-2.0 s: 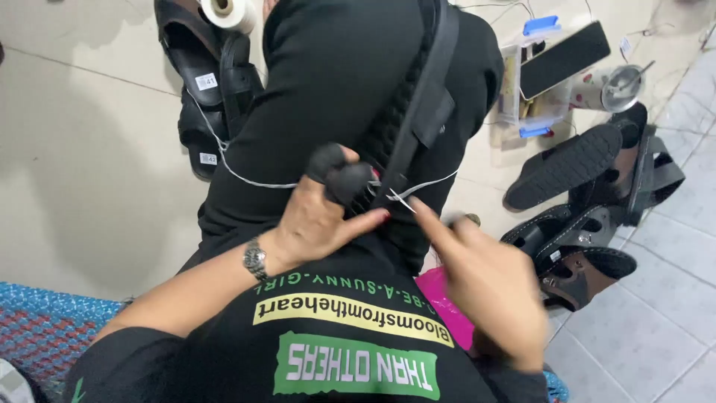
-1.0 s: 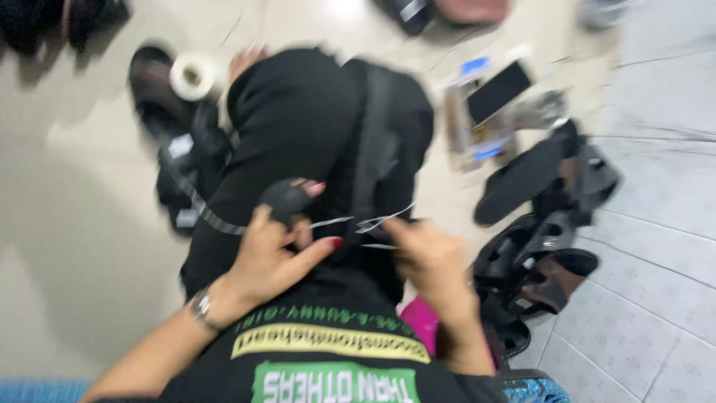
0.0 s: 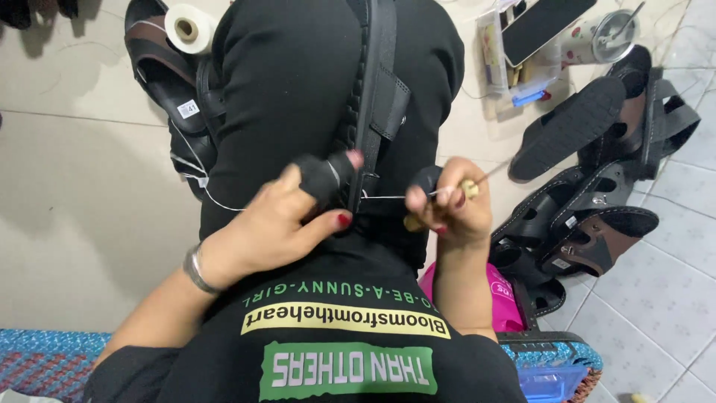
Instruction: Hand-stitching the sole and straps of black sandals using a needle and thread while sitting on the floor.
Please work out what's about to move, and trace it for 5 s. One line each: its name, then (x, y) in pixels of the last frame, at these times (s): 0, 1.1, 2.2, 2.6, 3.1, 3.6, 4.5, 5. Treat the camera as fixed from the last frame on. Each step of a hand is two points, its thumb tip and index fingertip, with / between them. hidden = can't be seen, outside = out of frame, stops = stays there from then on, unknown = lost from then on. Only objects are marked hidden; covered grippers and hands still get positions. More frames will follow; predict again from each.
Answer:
black sandal with partly stitched sole: (373, 103) (373, 104) (386, 103) (375, 101) (389, 98) (371, 106) stops
wooden-handled stitching awl: (461, 193) (406, 190) (402, 202) (431, 202) (431, 197) (710, 247) (435, 141) (403, 178)
white thread: (364, 196) (358, 181) (357, 188) (357, 183) (379, 185) (372, 175) (362, 177) (351, 182)
left hand: (345, 223)/(351, 176) (347, 208)/(352, 122) (362, 215)/(342, 178) (346, 219)/(322, 146) (370, 211)/(343, 168) (153, 106)/(137, 134) (319, 248)/(281, 259) (318, 203)/(326, 93)
right hand: (458, 198)/(445, 200) (405, 207)/(369, 169) (397, 204)/(375, 182) (397, 195)/(416, 168) (426, 188)/(415, 185) outside (403, 125)/(408, 134) (402, 192)/(373, 164)

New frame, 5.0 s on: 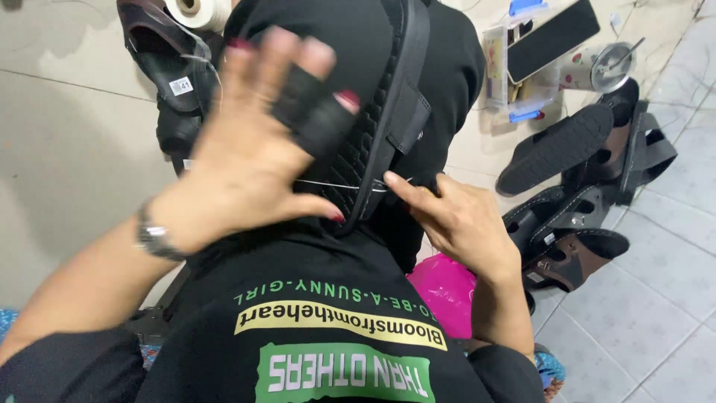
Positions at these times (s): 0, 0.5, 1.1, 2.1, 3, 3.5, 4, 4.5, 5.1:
black sandal with partly stitched sole: (388, 114) (400, 110) (398, 103) (394, 105) (393, 113) (389, 105) (389, 131) stops
wooden-handled stitching awl: (420, 194) (400, 195) (387, 185) (407, 197) (457, 181) (422, 164) (455, 185) (415, 206) (386, 203)
white thread: (367, 188) (367, 188) (365, 184) (383, 184) (378, 180) (373, 162) (364, 178) (366, 201) (350, 199)
left hand: (327, 208)/(355, 95) (351, 217)/(388, 113) (345, 203)/(354, 187) (362, 217)/(361, 152) (361, 190)/(322, 182) (360, 217)/(316, 203) (305, 232)/(275, 232) (183, 218)/(104, 199) (343, 228)/(378, 136)
right hand: (415, 207)/(391, 175) (393, 206)/(373, 175) (393, 193)/(389, 177) (404, 192)/(396, 177) (453, 176)/(443, 180) (399, 146)/(401, 154) (433, 174)/(434, 171) (409, 211)/(382, 190) (386, 214)/(366, 189)

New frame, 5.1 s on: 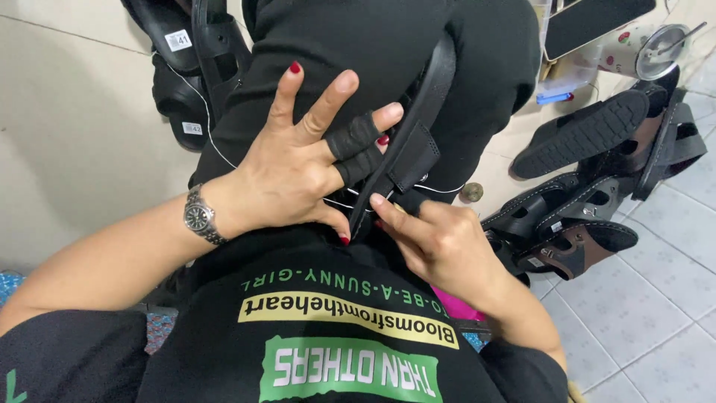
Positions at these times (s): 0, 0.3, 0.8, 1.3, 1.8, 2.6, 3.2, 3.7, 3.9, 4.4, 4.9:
wooden-handled stitching awl: (397, 215) (397, 208) (406, 212) (441, 235) (459, 240) (654, 297) (503, 216) (476, 229) (438, 220) (420, 211) (401, 201)
white thread: (358, 207) (369, 207) (365, 196) (377, 205) (381, 201) (368, 190) (387, 205) (368, 200) (368, 200) (368, 200) (370, 188)
left hand: (349, 236)/(394, 140) (324, 225)/(321, 219) (373, 234)/(357, 198) (363, 242)/(360, 156) (384, 234)/(380, 154) (170, 125)/(180, 86) (367, 209)/(348, 185) (140, 91)/(87, 78) (342, 220)/(384, 103) (376, 229)/(406, 126) (353, 216)/(367, 197)
right hand: (396, 226)/(377, 199) (398, 215)/(402, 199) (407, 220)/(391, 197) (400, 221)/(418, 206) (432, 222)/(443, 200) (638, 278)/(682, 294) (488, 218)/(477, 218) (455, 233)/(456, 201) (423, 227)/(409, 195) (409, 216)/(402, 186) (408, 209)/(408, 192)

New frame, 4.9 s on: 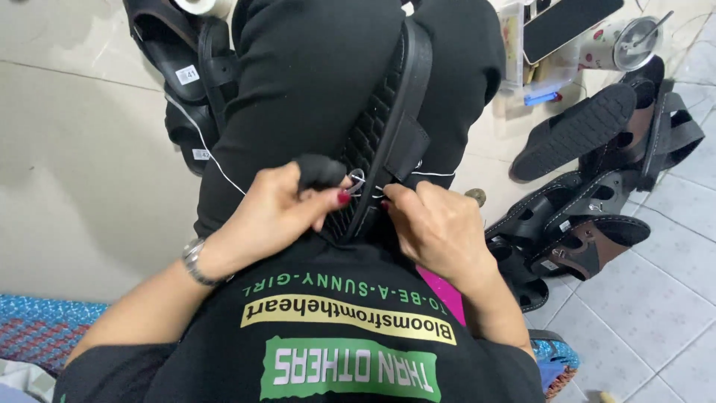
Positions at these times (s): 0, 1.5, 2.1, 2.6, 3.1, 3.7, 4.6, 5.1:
black sandal with partly stitched sole: (388, 132) (388, 132) (388, 132) (388, 132) (385, 137) (376, 138) (370, 134) (386, 133)
wooden-handled stitching awl: (386, 194) (560, 251) (448, 227) (496, 184) (424, 203) (379, 190) (445, 233) (411, 190)
white thread: (360, 187) (364, 181) (366, 190) (363, 189) (368, 192) (361, 193) (355, 185) (378, 181)
left hand: (338, 209)/(352, 192) (245, 151)/(226, 139) (332, 248)/(357, 231) (242, 206)/(255, 201) (333, 213)/(374, 104) (324, 194)/(320, 183) (336, 218)/(302, 120) (358, 228)/(355, 148)
right hand: (394, 201)/(391, 184) (574, 220)/(587, 215) (417, 232)/(415, 224) (462, 182)/(471, 155) (416, 213)/(391, 179) (387, 200)/(388, 184) (396, 235)/(423, 203) (426, 222)/(433, 208)

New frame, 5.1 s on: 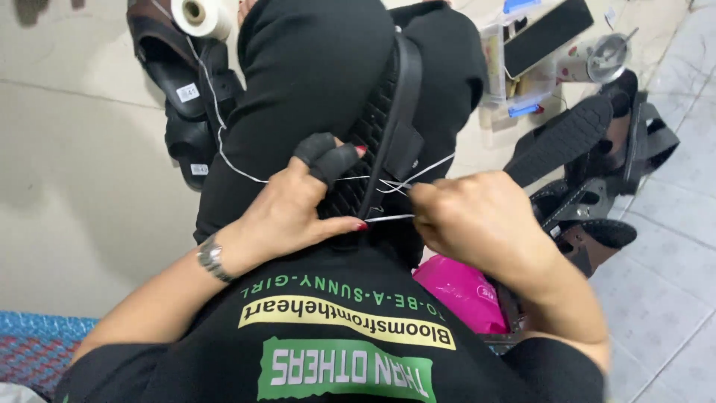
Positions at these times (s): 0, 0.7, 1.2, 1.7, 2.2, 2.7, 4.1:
wooden-handled stitching awl: (408, 190) (415, 208) (674, 276) (453, 215) (493, 164) (422, 198) (441, 224)
white thread: (378, 181) (368, 180) (367, 179) (372, 186) (361, 180) stops
left hand: (360, 226)/(356, 149) (318, 174)/(319, 147) (128, 78)/(80, 80) (338, 238)/(364, 211) (230, 203)/(238, 212) (336, 209)/(374, 107) (370, 201)/(348, 166)
right hand: (424, 220)/(430, 206) (405, 187)/(406, 191) (670, 241)/(670, 257) (420, 223)/(417, 213) (462, 168)/(469, 142) (413, 207)/(390, 173) (443, 243)/(420, 204)

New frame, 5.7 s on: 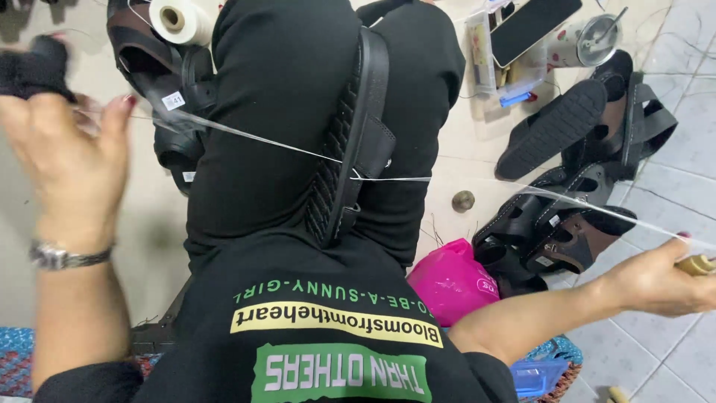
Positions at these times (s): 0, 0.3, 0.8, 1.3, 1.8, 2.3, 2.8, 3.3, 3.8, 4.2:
black sandal with partly stitched sole: (356, 140) (356, 140) (356, 140) (365, 125) (368, 149) (368, 149) (363, 153) (354, 146) (368, 140) (369, 140)
wooden-handled stitching awl: (696, 265) (414, 220) (430, 181) (418, 165) (476, 175) (417, 183) (399, 196) (373, 180) (399, 189) (440, 211)
white thread: (352, 174) (356, 177) (359, 178) (363, 152) (372, 176) (362, 185) (349, 191) (343, 179) (351, 178) (370, 173)
left hand: (130, 105)/(101, 122) (326, 217)/(294, 212) (321, 227)/(287, 237) (353, 233)/(314, 216) (280, 240)/(247, 231) (181, 157)/(127, 144) (334, 219)/(356, 128) (307, 189)/(292, 181) (357, 201)/(342, 173) (348, 209)/(333, 128)
right hand: (690, 232)/(696, 255) (386, 215)/(397, 185) (406, 158)/(407, 167) (386, 140)/(389, 152) (444, 166)/(455, 157) (411, 197)/(385, 165) (398, 212)/(370, 176) (382, 191)/(381, 175) (404, 200)/(379, 175) (398, 220)/(416, 185)

